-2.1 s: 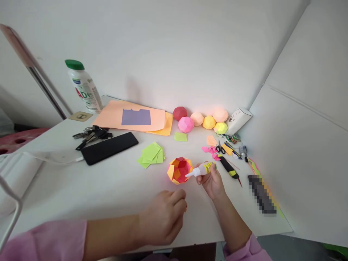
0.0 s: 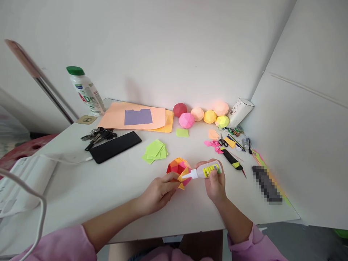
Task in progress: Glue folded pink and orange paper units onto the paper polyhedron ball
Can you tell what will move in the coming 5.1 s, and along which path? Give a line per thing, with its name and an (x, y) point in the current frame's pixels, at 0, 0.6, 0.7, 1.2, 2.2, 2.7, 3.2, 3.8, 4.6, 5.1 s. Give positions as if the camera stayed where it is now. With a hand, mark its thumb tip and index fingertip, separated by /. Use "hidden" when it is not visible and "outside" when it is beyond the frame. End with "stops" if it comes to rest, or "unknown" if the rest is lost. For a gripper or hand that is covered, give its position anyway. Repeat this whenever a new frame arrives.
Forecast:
glue bottle with yellow label: (206, 170) (202, 190) (202, 190) (202, 189) (212, 159) (209, 156) (214, 159) stops
folded orange paper unit: (182, 186) (182, 188) (182, 188) (182, 189) (180, 189) (177, 187) (178, 188) (176, 181) (187, 178) (189, 179)
left hand: (175, 186)/(184, 190) (176, 189)/(188, 189) (176, 189)/(188, 189) (176, 189)/(187, 190) (173, 188)/(181, 191) (171, 187)/(178, 189) (172, 188)/(178, 191) (172, 183)/(181, 184) (170, 188)/(175, 190) (165, 167)/(173, 159)
right hand: (212, 169)/(208, 165) (196, 208)/(205, 184) (196, 208)/(205, 183) (195, 207)/(205, 183) (206, 163)/(216, 162) (209, 161)/(212, 161) (209, 157)/(211, 159) (178, 185)/(180, 183) (192, 178)/(191, 180) (195, 178)/(192, 179)

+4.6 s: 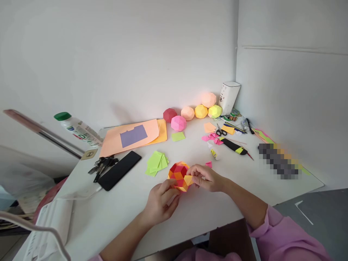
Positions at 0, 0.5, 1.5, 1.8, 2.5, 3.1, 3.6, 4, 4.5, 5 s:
unfinished pink and orange paper ball: (179, 177) (176, 173) (174, 182) stops
folded orange paper unit: (188, 179) (188, 181) (186, 181) (186, 182) (187, 183) (186, 186) stops
left hand: (176, 194)/(180, 194) (163, 176)/(171, 165) (171, 180)/(172, 170) (171, 180)/(172, 170) (172, 180)/(174, 173) (174, 181)/(175, 173) (174, 181)/(174, 172) (174, 182)/(172, 171) stops
right hand: (192, 178)/(194, 179) (192, 178)/(192, 180) (187, 176)/(190, 179) (187, 177)/(190, 180) (187, 178)/(191, 181) (185, 179)/(188, 185) (185, 181)/(188, 187) stops

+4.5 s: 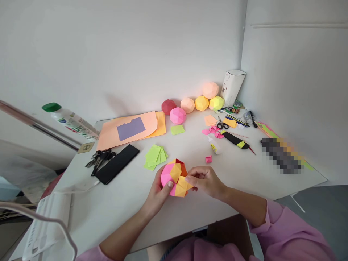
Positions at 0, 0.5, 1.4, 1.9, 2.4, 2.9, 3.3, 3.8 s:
unfinished pink and orange paper ball: (175, 178) (174, 179) (176, 184) (177, 187) (179, 190) stops
folded orange paper unit: (184, 183) (184, 184) (183, 184) (184, 187) (183, 190) stops
left hand: (172, 178)/(170, 165) (172, 178)/(170, 166) (173, 184)/(170, 165) (175, 189)/(174, 169) (182, 208)/(182, 175) (182, 209)/(181, 175) (182, 208)/(181, 173) (186, 209)/(183, 174)
right hand: (185, 178)/(189, 184) (185, 178)/(189, 184) (184, 184)/(185, 185) (184, 186)/(189, 190) (184, 192)/(192, 194) (184, 193)/(192, 194) (183, 193)/(191, 194) (182, 196)/(190, 196)

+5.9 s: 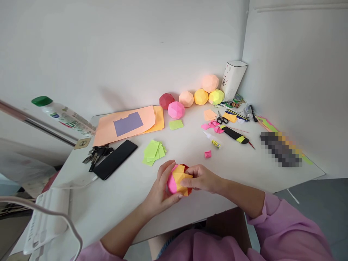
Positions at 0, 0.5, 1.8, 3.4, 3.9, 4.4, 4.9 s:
unfinished pink and orange paper ball: (180, 180) (180, 179) (179, 175) (175, 163) (174, 161) (172, 159) (171, 157)
folded pink paper unit: (208, 154) (208, 154) (208, 154) hidden (194, 162) (186, 169) (181, 185)
left hand: (182, 193)/(177, 163) (181, 192)/(179, 168) (165, 169)/(173, 159) (164, 163)/(162, 151) unknown
right hand: (180, 183)/(188, 186) (182, 179)/(187, 184) (181, 181)/(182, 182) (206, 155)/(203, 161) (196, 155)/(194, 155) (189, 161)/(188, 162) (184, 180)/(183, 181)

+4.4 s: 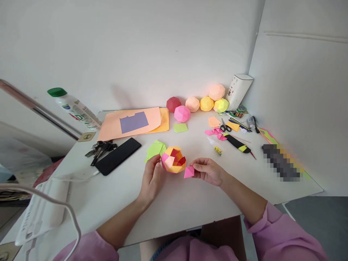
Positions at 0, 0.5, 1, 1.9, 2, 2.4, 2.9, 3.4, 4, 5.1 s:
glue bottle with yellow label: (216, 149) (216, 149) (216, 149) (216, 146) (217, 146) (214, 151) (201, 171) (200, 173) (198, 175) (202, 168)
folded pink paper unit: (189, 172) (184, 188) (184, 188) (182, 194) (181, 193) (183, 191) stops
right hand: (193, 165)/(191, 166) (187, 183)/(185, 184) (187, 181)/(185, 182) (218, 153)/(217, 146) (218, 150)/(218, 144) (217, 149)/(214, 148) (198, 172)/(203, 168) (197, 177)/(200, 169) (196, 183)/(198, 171) (205, 168)/(202, 163)

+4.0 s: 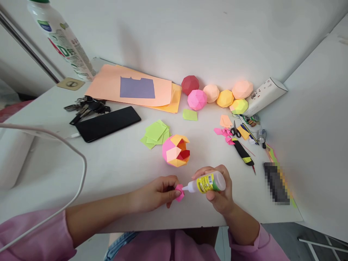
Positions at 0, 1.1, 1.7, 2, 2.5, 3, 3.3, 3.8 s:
glue bottle with yellow label: (208, 183) (214, 176) (210, 166) (206, 167) (208, 168) (211, 168) (211, 168) (230, 147)
unfinished pink and orange paper ball: (176, 151) (176, 151) (178, 151) (181, 154) (182, 157) stops
folded pink paper unit: (179, 192) (180, 191) (170, 167) (172, 171) (174, 175) (175, 176) (175, 177) (174, 174)
left hand: (185, 192)/(179, 198) (184, 192)/(180, 199) (167, 167)/(174, 171) (170, 173)/(177, 175) (170, 176)/(178, 177) (171, 178)/(179, 180) (171, 178)/(179, 180) (171, 174)/(177, 178)
right hand: (209, 196)/(210, 179) (224, 181)/(216, 171) (211, 174)/(217, 160) (205, 174)/(213, 161) (206, 174)/(214, 161) (208, 173)/(214, 162) (211, 171)/(214, 163) (225, 149)/(232, 147)

